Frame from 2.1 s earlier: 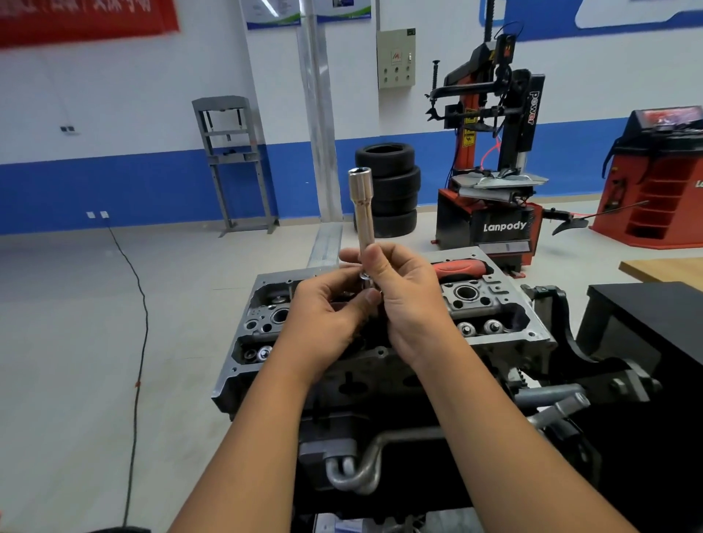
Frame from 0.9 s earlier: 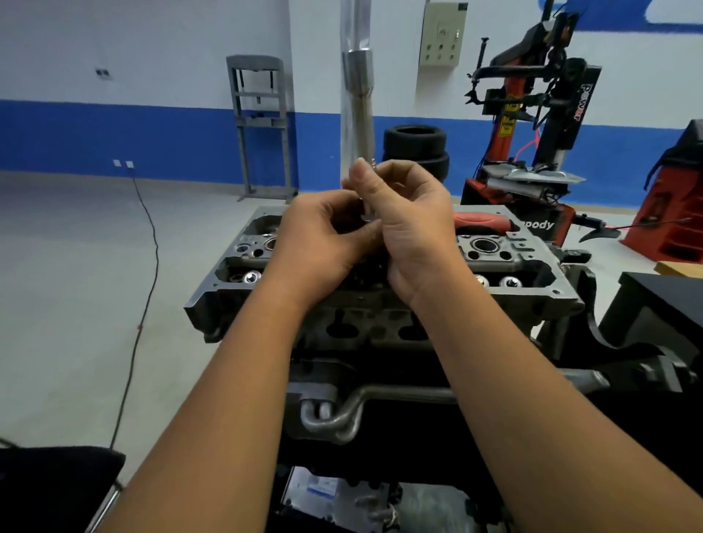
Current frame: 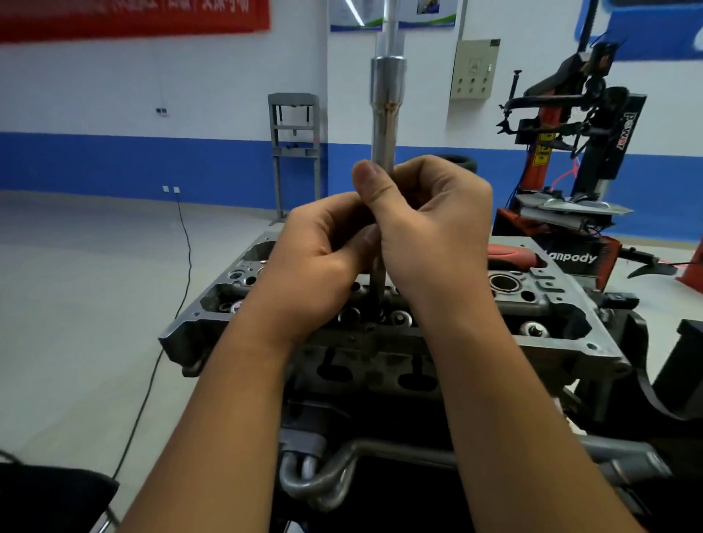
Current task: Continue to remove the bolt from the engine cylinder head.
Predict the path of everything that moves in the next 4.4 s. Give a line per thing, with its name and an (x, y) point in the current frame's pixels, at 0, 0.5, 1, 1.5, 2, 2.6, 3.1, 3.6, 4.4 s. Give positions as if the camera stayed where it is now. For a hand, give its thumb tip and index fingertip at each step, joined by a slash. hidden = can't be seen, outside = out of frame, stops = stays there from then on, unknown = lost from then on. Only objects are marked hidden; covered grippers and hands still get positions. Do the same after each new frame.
chrome socket extension with long bit: (383, 165) (373, 169) (374, 163) (379, 176) (380, 175) (377, 171) (371, 176) (374, 176) (384, 178)
left hand: (380, 227)/(399, 202) (374, 233)/(399, 214) (377, 229)/(395, 217) (369, 235)/(389, 218) (385, 240)/(385, 218) (378, 232)/(395, 210) (376, 229)/(389, 211) (373, 231)/(390, 214) (385, 250)/(380, 222)
right hand: (361, 163)/(374, 201) (355, 178)/(360, 202) (361, 164)/(375, 195) (358, 180)/(375, 200) (353, 175)/(364, 195) (356, 180)/(365, 198) (347, 185)/(364, 201) (350, 185)/(358, 204) (352, 181)/(351, 205)

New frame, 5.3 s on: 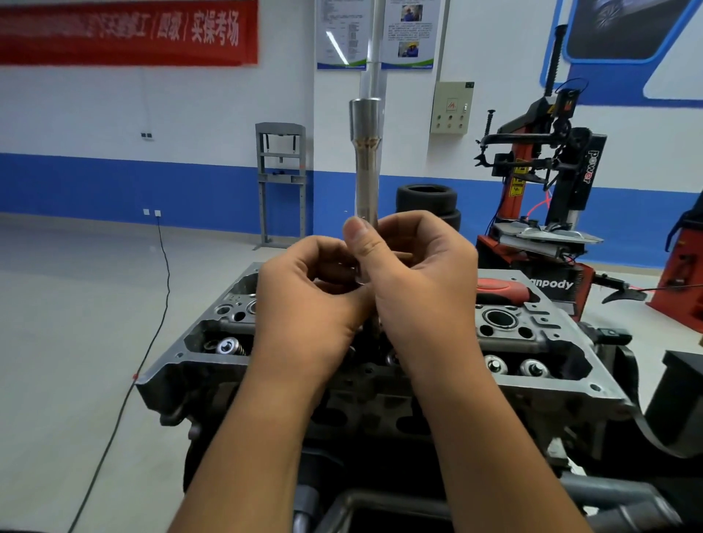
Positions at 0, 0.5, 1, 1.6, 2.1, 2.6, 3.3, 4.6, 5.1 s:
left hand: (378, 283)/(369, 259) (387, 280)/(364, 262) (379, 278)/(384, 256) (377, 275)/(380, 247) (375, 272)/(389, 246) (374, 267)/(402, 245) (380, 282)/(374, 254) (383, 278)/(378, 255) (376, 287)/(381, 254)
right hand: (345, 219)/(366, 238) (346, 219)/(361, 242) (352, 215)/(362, 244) (342, 229)/(369, 234) (350, 225)/(370, 238) (356, 221)/(372, 238) (358, 222)/(355, 241) (356, 237)/(377, 248) (334, 241)/(364, 251)

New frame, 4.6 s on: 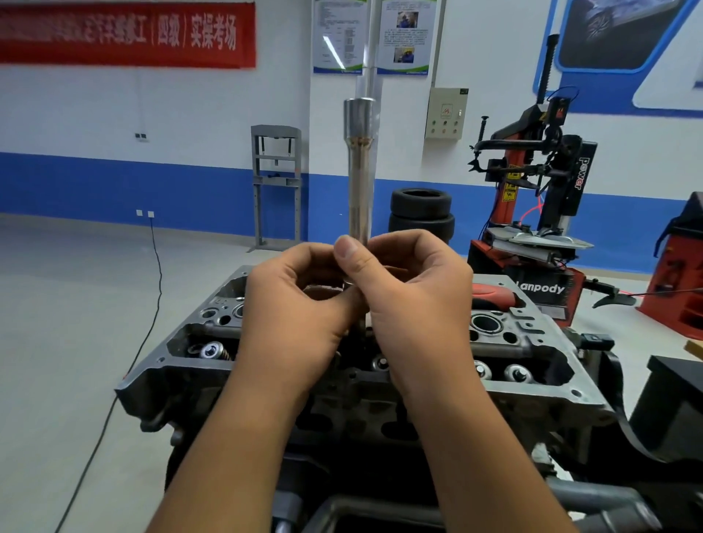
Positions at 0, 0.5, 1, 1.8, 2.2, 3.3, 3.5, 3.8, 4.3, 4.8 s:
chrome socket extension with long bit: (359, 223) (355, 225) (351, 229) (357, 226) (368, 226) (358, 210) (365, 209) (351, 210) (369, 215) (366, 223)
left hand: (368, 281)/(364, 259) (362, 291)/(367, 258) (352, 289)/(363, 260) (355, 277)/(366, 255) (356, 278)/(369, 255) (376, 297)/(371, 271) (377, 279)/(379, 266) (360, 278)/(368, 264) (361, 286)/(363, 262) (365, 291)/(370, 267)
right hand: (340, 241)/(361, 252) (319, 245)/(349, 255) (320, 251)/(342, 253) (329, 243)/(349, 246) (344, 244)/(361, 252) (356, 220)/(352, 240) (346, 218)/(339, 241) (327, 220)/(335, 237) (333, 217)/(346, 237) (326, 244)/(345, 237)

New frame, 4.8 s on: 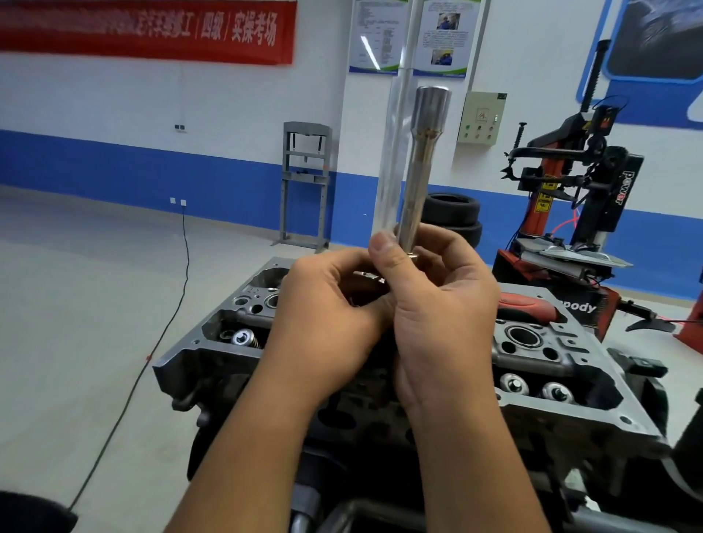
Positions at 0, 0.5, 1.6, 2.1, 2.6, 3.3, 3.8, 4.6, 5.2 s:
chrome socket extension with long bit: (410, 223) (398, 219) (399, 218) (387, 216) (403, 216) (396, 219) (417, 221) (395, 215) (411, 219)
left hand: (402, 292)/(409, 268) (398, 302)/(396, 272) (395, 283)/(407, 260) (393, 280)/(422, 267) (401, 285)/(422, 269) (396, 285)/(405, 262) (400, 295)/(393, 276) (400, 276)/(409, 255) (403, 281)/(421, 248)
right hand: (368, 241)/(388, 235) (375, 232)/(391, 227) (377, 233)/(387, 225) (369, 229)/(381, 244) (383, 225)/(389, 238) (367, 230)/(393, 231) (377, 229)/(408, 229) (401, 223)/(403, 227) (426, 220)/(394, 252)

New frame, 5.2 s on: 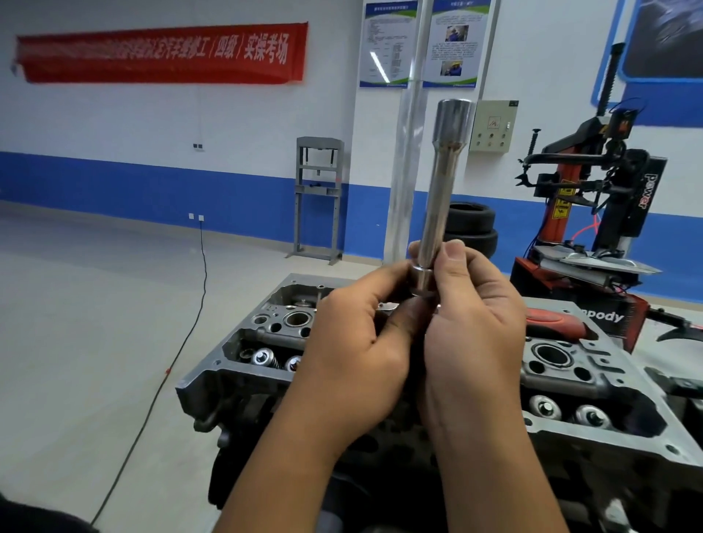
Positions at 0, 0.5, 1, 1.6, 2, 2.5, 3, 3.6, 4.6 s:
chrome socket extension with long bit: (431, 236) (421, 229) (436, 237) (410, 237) (419, 236) (418, 236) (412, 232) (422, 237) (428, 234)
left hand: (424, 300)/(441, 266) (422, 299)/(433, 278) (425, 310)/(430, 281) (422, 292)/(431, 279) (419, 292)/(437, 280) (418, 292)/(430, 282) (421, 289)/(425, 281) (424, 296)/(440, 277) (422, 313)/(432, 285)
right hand: (446, 237)/(414, 271) (406, 240)/(406, 246) (409, 244)/(435, 243) (414, 247)/(434, 250) (404, 248)/(433, 248) (427, 247)/(440, 247) (410, 243)/(435, 246) (411, 249)/(438, 257) (405, 247)/(433, 241)

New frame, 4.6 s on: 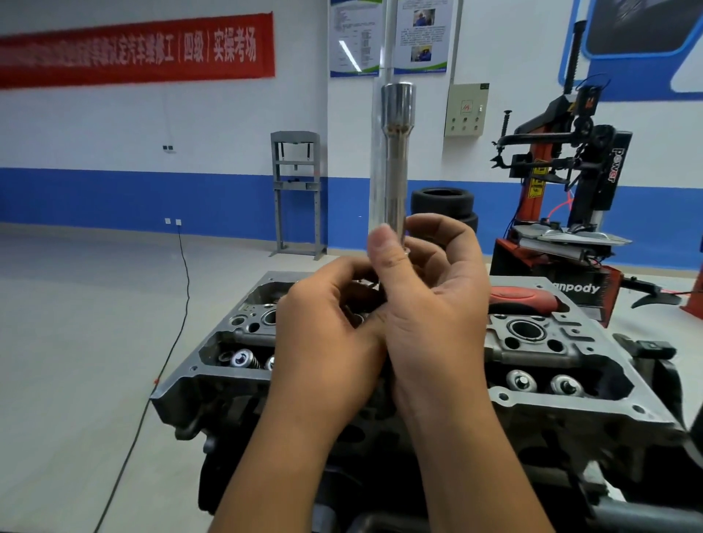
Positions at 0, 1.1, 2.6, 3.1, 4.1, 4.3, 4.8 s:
left hand: (397, 300)/(404, 271) (394, 310)/(406, 277) (391, 308)/(415, 283) (387, 306)/(406, 280) (399, 305)/(420, 285) (394, 309)/(401, 282) (397, 313)/(409, 279)
right hand: (373, 235)/(401, 227) (381, 229)/(368, 242) (377, 232)/(371, 243) (381, 230)/(368, 243) (385, 229)/(379, 238) stops

